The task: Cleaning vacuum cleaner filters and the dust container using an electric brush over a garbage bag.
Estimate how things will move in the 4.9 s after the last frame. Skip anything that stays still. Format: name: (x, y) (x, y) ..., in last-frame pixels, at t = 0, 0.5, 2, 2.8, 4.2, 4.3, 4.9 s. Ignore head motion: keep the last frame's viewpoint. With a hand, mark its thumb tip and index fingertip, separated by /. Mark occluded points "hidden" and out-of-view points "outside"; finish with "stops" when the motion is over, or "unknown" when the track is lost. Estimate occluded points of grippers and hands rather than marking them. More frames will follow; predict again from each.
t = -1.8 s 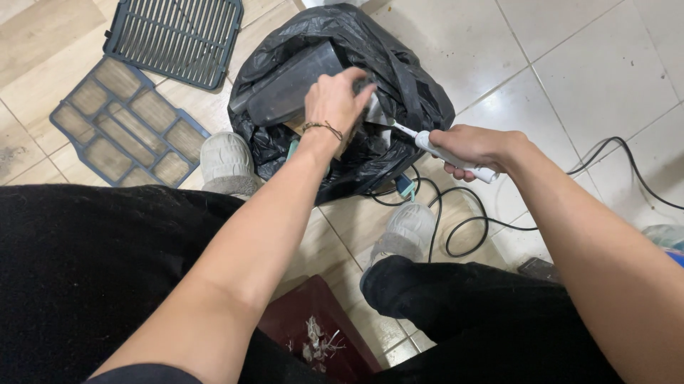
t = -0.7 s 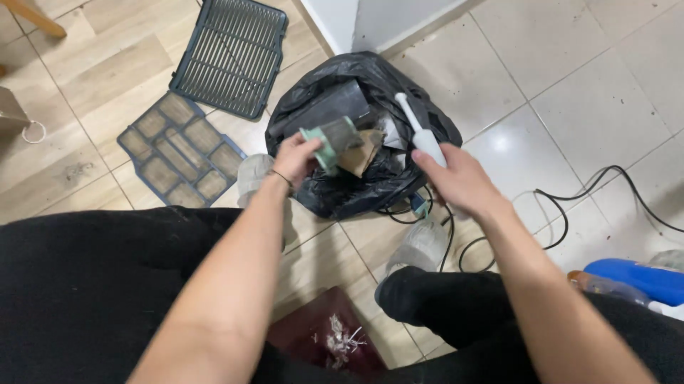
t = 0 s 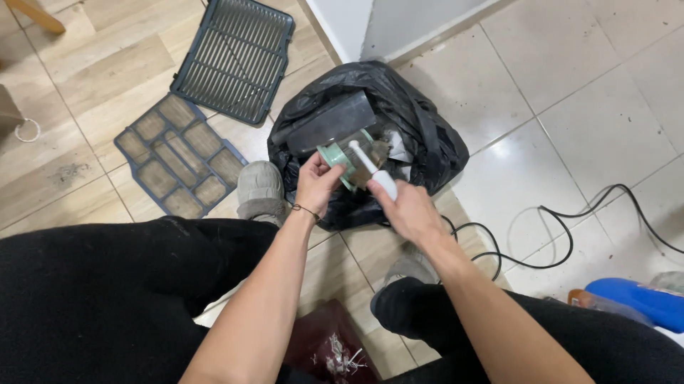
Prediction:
white electric toothbrush: (385, 185) (391, 183) (371, 203) (374, 219) (384, 221) (378, 228) (376, 219)
green conical vacuum filter: (346, 159) (347, 159) (339, 192) (346, 202) (351, 208) stops
left hand: (346, 166)/(336, 164) (347, 163)/(338, 163) (322, 185)/(322, 196) (336, 196)/(341, 201) stops
right hand: (372, 186)/(388, 203) (381, 185)/(396, 199) (359, 208)/(380, 224) (366, 223)/(385, 237) (374, 227)/(390, 245) (374, 235)/(390, 249) (372, 226)/(388, 234)

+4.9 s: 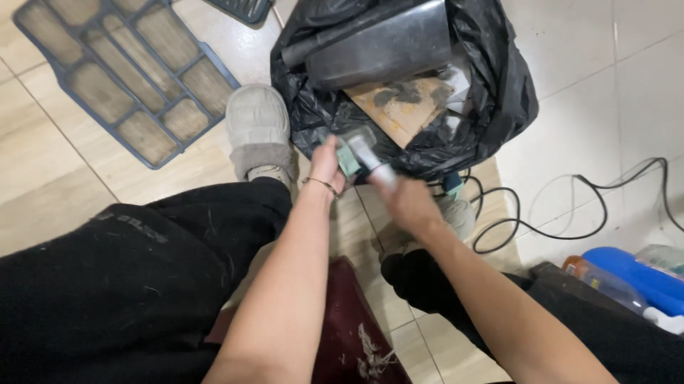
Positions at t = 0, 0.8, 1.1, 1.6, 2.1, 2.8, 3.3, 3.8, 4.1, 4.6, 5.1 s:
white electric toothbrush: (385, 178) (382, 173) (389, 168) (387, 170) (377, 173) (382, 179) (397, 172) (390, 158) (394, 154) (394, 142) (398, 155)
green conical vacuum filter: (354, 153) (345, 151) (342, 146) (342, 148) (344, 143) (346, 143) (344, 147) (357, 137) (347, 131) (350, 114) (359, 117)
left hand: (340, 140)/(340, 139) (354, 158)/(334, 149) (355, 158)/(335, 147) (356, 160)/(338, 153) (353, 164)/(340, 156) (355, 164)/(343, 160) (336, 143)/(328, 146) (361, 138)/(357, 134) (342, 136)/(330, 125) (337, 107)/(337, 108) (340, 110)/(348, 109)
right hand: (379, 187)/(393, 197) (379, 186)/(390, 193) (377, 169)/(394, 187) (377, 173)/(391, 190) (363, 176)/(387, 194) (375, 182)/(391, 196) (403, 145)/(402, 192) (379, 157)/(393, 190) (380, 157)/(403, 172) (382, 149)/(403, 154) (387, 161)/(405, 163)

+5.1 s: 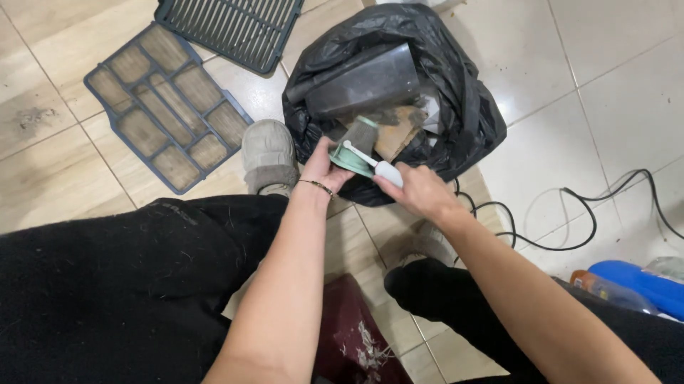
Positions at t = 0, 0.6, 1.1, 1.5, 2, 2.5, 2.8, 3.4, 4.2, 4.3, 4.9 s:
white electric toothbrush: (389, 174) (391, 159) (400, 167) (411, 155) (405, 163) (397, 167) (412, 155) (389, 168) (403, 167) (394, 175) (395, 166)
green conical vacuum filter: (356, 146) (361, 134) (361, 142) (363, 142) (362, 143) (358, 142) (359, 141) (357, 136) (353, 155) (355, 160) (345, 151)
left hand: (338, 141)/(346, 141) (361, 149)/(355, 138) (362, 148)/(353, 149) (358, 146)/(348, 150) (357, 142)/(348, 150) (362, 148)/(350, 146) (360, 151)/(346, 146) (350, 141)/(343, 147) (339, 147)/(338, 155) (339, 150)/(336, 160) (326, 141)/(317, 148)
right hand: (379, 179)/(396, 182) (379, 162)/(397, 171) (389, 175)/(408, 174) (400, 160)/(417, 167) (395, 172)/(411, 177) (387, 173)/(406, 183) (403, 160)/(422, 173) (386, 168)/(406, 178) (390, 171)/(412, 183) (385, 180)/(405, 189) (387, 173)/(405, 184)

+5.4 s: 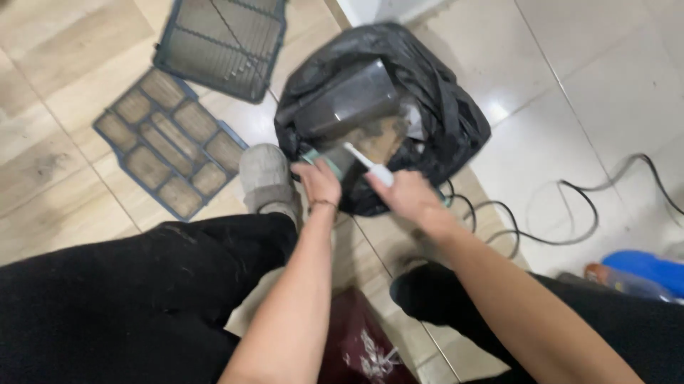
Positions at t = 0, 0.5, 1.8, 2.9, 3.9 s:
white electric toothbrush: (382, 176) (378, 174) (371, 187) (374, 192) (430, 152)
green conical vacuum filter: (332, 162) (331, 158) (337, 159) (345, 170) (343, 160)
left hand: (318, 161)/(308, 164) (316, 155)/(309, 158) (315, 154)/(322, 163) (322, 167)/(328, 171) (327, 155)/(329, 156)
right hand: (372, 179)/(392, 193) (366, 175)/(386, 197) (361, 192)/(380, 202) (365, 199)/(390, 199) (411, 161)/(440, 173)

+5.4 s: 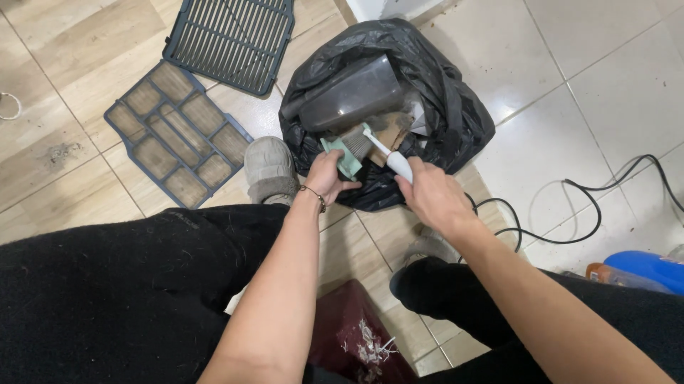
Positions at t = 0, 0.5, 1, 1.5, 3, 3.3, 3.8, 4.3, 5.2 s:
white electric toothbrush: (400, 166) (397, 164) (394, 164) (393, 160) (404, 163) (395, 161) (419, 150) (457, 144) (452, 166)
green conical vacuum filter: (349, 148) (353, 151) (352, 150) (354, 142) (344, 145) (347, 147) (349, 166) (376, 173) (418, 178)
translucent gray dust container: (349, 96) (349, 96) (349, 96) (349, 96) (349, 96) (349, 96) (349, 96) (349, 96) (334, 94)
left hand: (343, 146)/(340, 144) (338, 142)/(337, 140) (344, 142)/(337, 143) (345, 138)/(341, 136) (308, 131)/(344, 137) (314, 131)/(349, 138) (343, 148)/(336, 154) (362, 182)/(352, 172) (313, 133)/(302, 81)
right hand: (403, 182)/(409, 171) (395, 175)/(404, 168) (391, 174)/(400, 169) (383, 173)/(395, 167) (396, 177)/(408, 176) (391, 178)/(409, 174) (413, 164)/(433, 165) (442, 162)/(458, 149) (432, 183)/(444, 171)

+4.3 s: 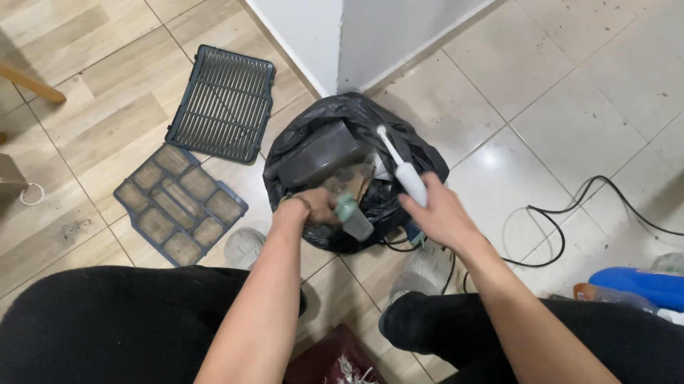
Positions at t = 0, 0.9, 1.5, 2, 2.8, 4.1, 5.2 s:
white electric toothbrush: (410, 182) (420, 202) (397, 205) (386, 222) (381, 204) (367, 206) (328, 227)
green conical vacuum filter: (352, 217) (388, 217) (376, 231) (369, 244) (354, 222) stops
translucent gray dust container: (317, 155) (312, 155) (296, 156) (314, 144) (303, 154) (309, 164) (320, 147)
left hand: (342, 227)/(335, 219) (299, 189)/(286, 148) (304, 174)/(269, 141) (300, 164)/(311, 127) (292, 133)/(287, 169) (284, 143)/(298, 154) (300, 124)/(298, 154)
right hand: (399, 199)/(415, 186) (404, 219)/(416, 207) (390, 225)/(398, 213) (383, 241)/(390, 230) (367, 203)/(373, 211) (357, 210)/(362, 216) (321, 231)/(333, 244)

